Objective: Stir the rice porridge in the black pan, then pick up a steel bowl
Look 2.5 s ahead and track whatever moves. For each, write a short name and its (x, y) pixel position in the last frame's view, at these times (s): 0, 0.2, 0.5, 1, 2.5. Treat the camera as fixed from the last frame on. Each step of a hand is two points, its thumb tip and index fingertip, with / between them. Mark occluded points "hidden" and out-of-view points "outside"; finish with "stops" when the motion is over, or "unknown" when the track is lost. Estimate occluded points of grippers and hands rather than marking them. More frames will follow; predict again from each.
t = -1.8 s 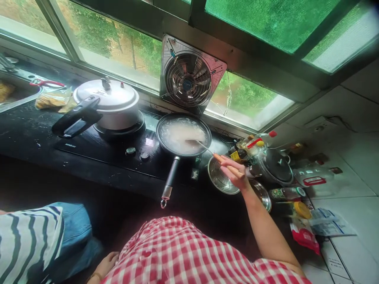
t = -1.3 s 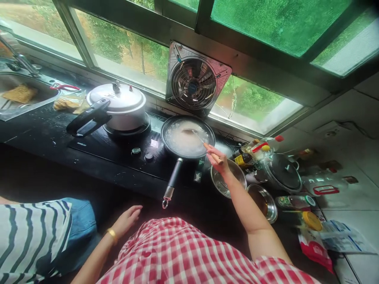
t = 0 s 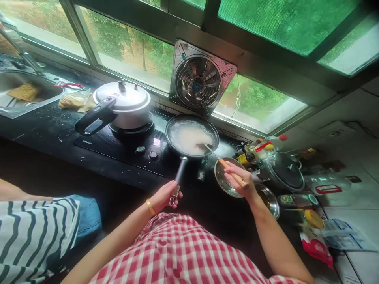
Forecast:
metal spoon with wooden handle: (219, 159) (217, 152) (209, 144) (223, 137) (220, 148)
right hand: (226, 176)/(224, 171) (222, 166)/(220, 164) (213, 156)/(212, 153) (233, 146)/(233, 145) (238, 154)/(236, 154)

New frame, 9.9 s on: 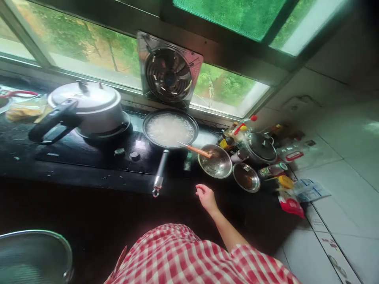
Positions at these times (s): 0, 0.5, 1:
right hand: (199, 188)/(196, 187) (229, 179)/(226, 180) (232, 178)/(228, 179)

